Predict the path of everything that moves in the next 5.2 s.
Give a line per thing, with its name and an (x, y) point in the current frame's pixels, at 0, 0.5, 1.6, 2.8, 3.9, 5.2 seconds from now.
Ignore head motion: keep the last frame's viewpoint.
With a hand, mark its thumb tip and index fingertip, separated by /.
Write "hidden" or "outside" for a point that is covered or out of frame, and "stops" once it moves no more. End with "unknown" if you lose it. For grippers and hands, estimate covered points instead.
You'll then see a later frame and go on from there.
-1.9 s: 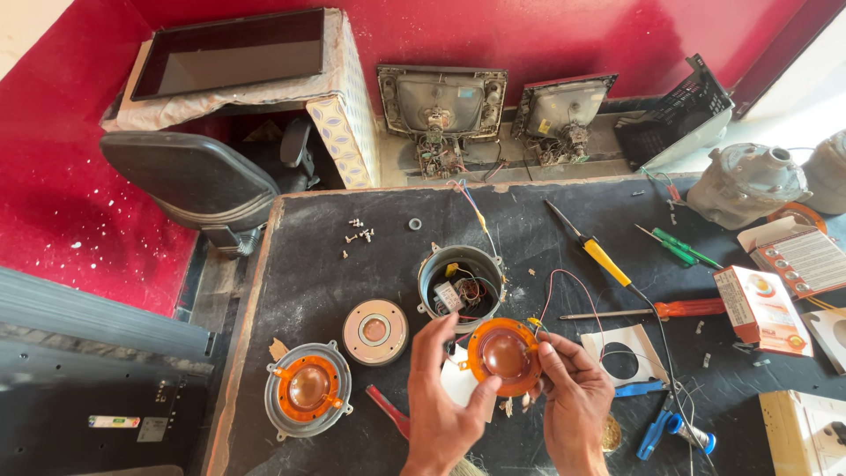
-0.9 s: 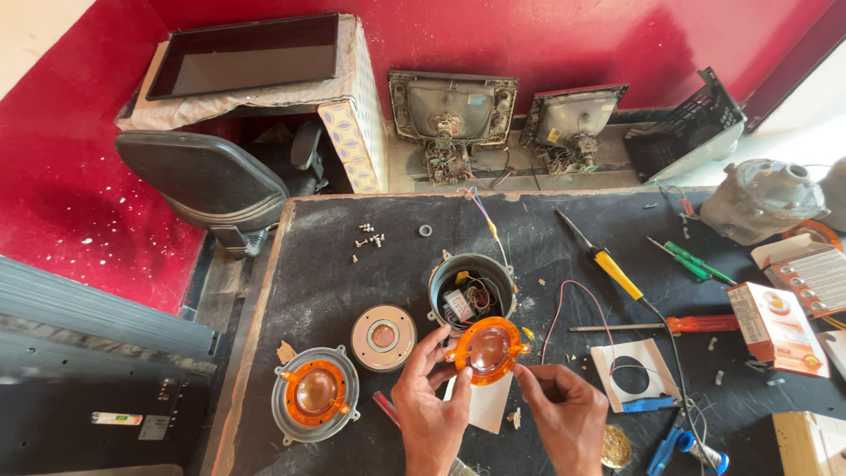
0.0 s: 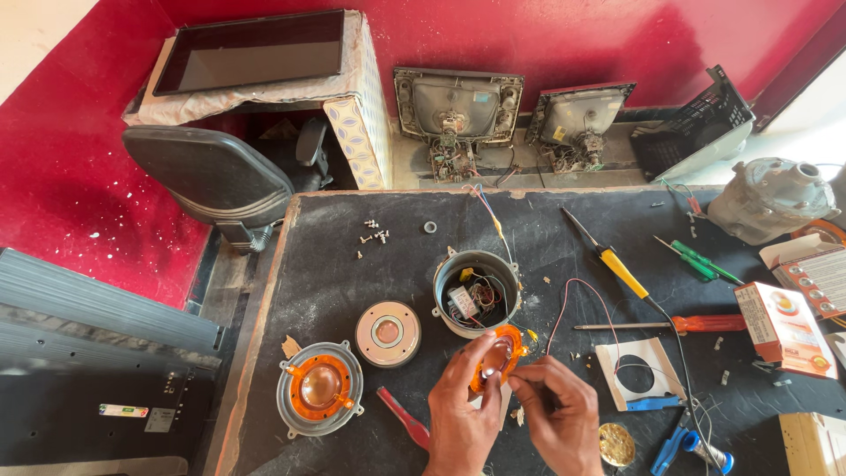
orange speaker diaphragm: (496, 358) (472, 343) (487, 347) (475, 351) (480, 347) (473, 350)
left hand: (494, 370)/(488, 330) (478, 358)/(449, 313) (485, 385)/(467, 323) (470, 379)/(449, 322) stops
right hand: (513, 380)/(515, 377) (552, 372)/(550, 343) (482, 374)/(482, 360) (525, 360)/(519, 363) (496, 371)/(511, 355) (536, 361)/(539, 359)

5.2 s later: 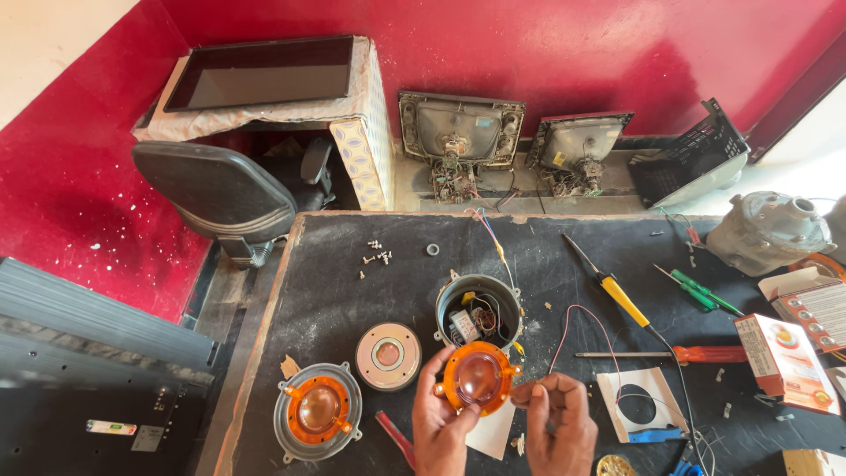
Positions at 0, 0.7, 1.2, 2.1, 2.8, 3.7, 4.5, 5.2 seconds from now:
orange speaker diaphragm: (477, 377) (476, 373) (483, 379) (490, 381) (515, 376) (535, 380) (533, 361) (547, 351)
left hand: (477, 404)/(452, 349) (476, 404)/(444, 344) (483, 411)/(450, 350) (487, 398)/(464, 356) (483, 394)/(469, 373) (482, 400)/(482, 371) (511, 411)/(509, 382) (490, 386)/(494, 389)
right hand: (541, 389)/(543, 387) (592, 374)/(589, 349) (524, 387)/(528, 361) (532, 389)/(538, 371) (557, 381)/(563, 365) (580, 380)/(583, 365) (520, 396)/(536, 357) (526, 391)/(542, 356)

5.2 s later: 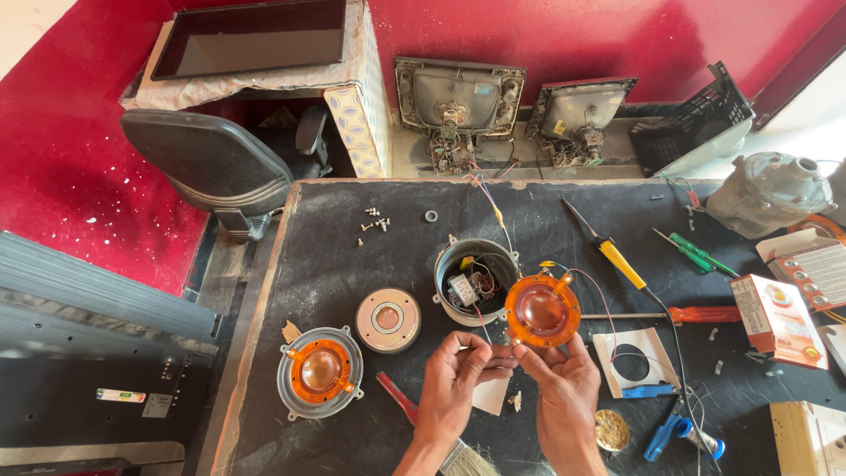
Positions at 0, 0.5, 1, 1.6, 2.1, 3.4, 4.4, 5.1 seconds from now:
orange speaker diaphragm: (542, 311) (538, 314) (534, 316) (535, 319) (534, 317) (534, 324) (536, 323) (522, 332)
left hand: (486, 345)/(489, 348) (491, 356)/(493, 339) (484, 354)/(481, 344) (483, 357)/(486, 349) (491, 360)/(489, 351) (490, 366)/(496, 356) (494, 356)/(495, 356) (489, 355)/(492, 352)
right hand: (521, 348)/(537, 316) (504, 356)/(538, 315) (499, 357)/(540, 318) (499, 357)/(551, 317) (503, 356)/(556, 315) (509, 356)/(535, 327) (512, 358)/(547, 327) (510, 353)/(514, 329)

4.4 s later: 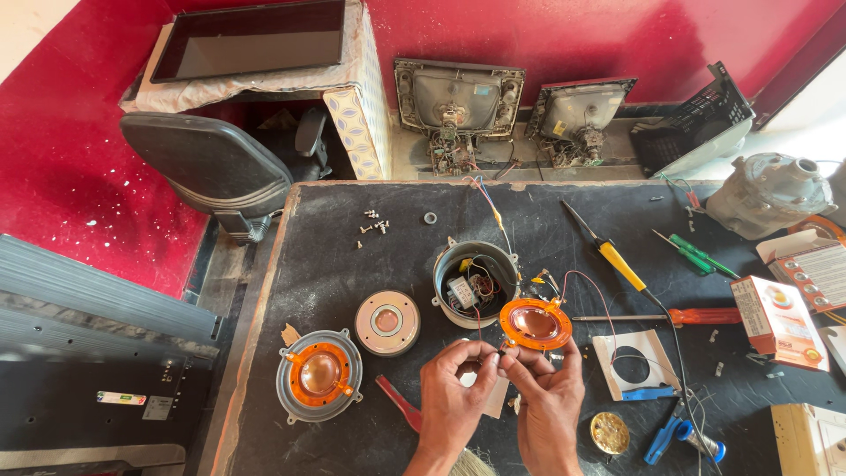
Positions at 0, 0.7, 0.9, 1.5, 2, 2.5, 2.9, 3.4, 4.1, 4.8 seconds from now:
orange speaker diaphragm: (535, 324) (523, 333) (525, 332) (533, 335) (531, 328) (527, 323) (526, 321) (522, 323) (527, 328) (519, 337)
left hand: (494, 358)/(495, 358) (489, 357)/(491, 354) (492, 355)/(493, 354) (500, 376)/(497, 361) (478, 356)/(470, 341) (469, 352)/(475, 341) (452, 359)/(467, 326) (456, 344)/(460, 317) (458, 363)/(451, 327) (446, 420)/(441, 407)
right hand: (512, 359)/(547, 328) (510, 354)/(514, 331) (505, 358)/(511, 335) (501, 359)/(514, 337) (518, 350)/(528, 322) (513, 352)/(530, 317) (511, 351)/(530, 317) (508, 355)/(525, 319) (524, 356)/(524, 339) (530, 411)/(541, 381)

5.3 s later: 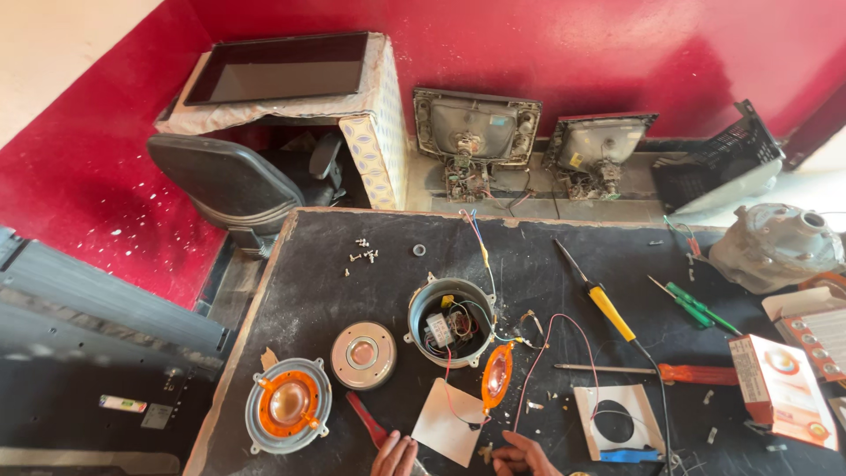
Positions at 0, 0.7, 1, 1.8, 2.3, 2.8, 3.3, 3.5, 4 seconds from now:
yellow-handled soldering iron: (598, 296) (598, 296) (598, 296) (598, 296) (598, 296) (598, 296) (610, 297) (636, 297) (591, 325)
small round tin of flux: (579, 473) (579, 473) (567, 470) (543, 295) stops
left hand: (417, 440)/(415, 432) (430, 447)/(428, 444) (428, 461)/(424, 435) (422, 473)/(420, 442) (425, 466)/(423, 439) stops
right hand: (496, 448)/(507, 423) (550, 464)/(594, 410) (551, 472)/(585, 414) (532, 336)/(552, 326) (654, 301)/(653, 291) (641, 312)/(610, 320) (655, 323)/(630, 315) (669, 334)/(662, 320) (602, 344)/(606, 335)

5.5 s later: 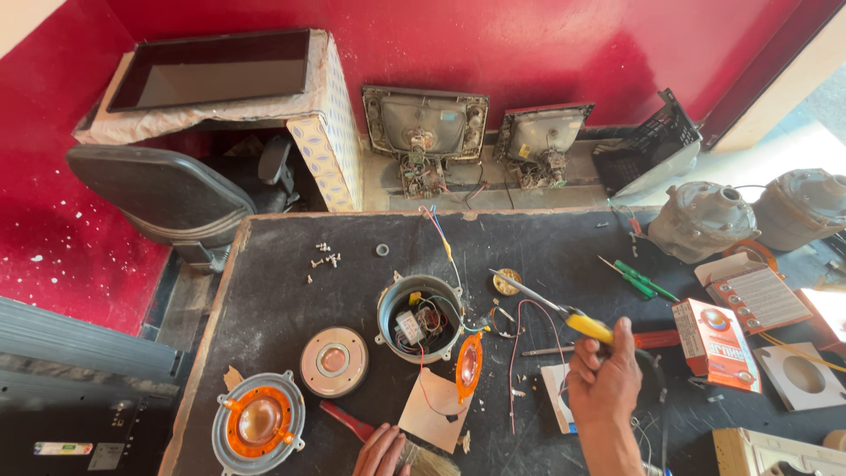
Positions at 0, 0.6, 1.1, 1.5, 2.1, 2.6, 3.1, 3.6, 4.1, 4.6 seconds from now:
yellow-handled soldering iron: (578, 321) (589, 332) (583, 343) (581, 344) (554, 314) (565, 338) (553, 341) (516, 388) (497, 383) (502, 425)
left hand: (407, 460)/(401, 435) (410, 450)/(404, 428) (410, 451)/(404, 429) (408, 452)/(404, 431) (412, 452)/(406, 429) (413, 450)/(405, 428) (415, 447)/(408, 425) (534, 410)/(533, 385) (519, 391)/(524, 395) (515, 448)/(514, 426)
right hand: (626, 323)/(594, 328) (610, 321)/(594, 338) (587, 324)/(573, 344) (584, 324)/(571, 346) (586, 329)/(574, 331) (570, 333)/(574, 353) (569, 333)/(559, 357) (560, 404)/(522, 397) (504, 436)/(468, 460) (627, 300)/(636, 285)

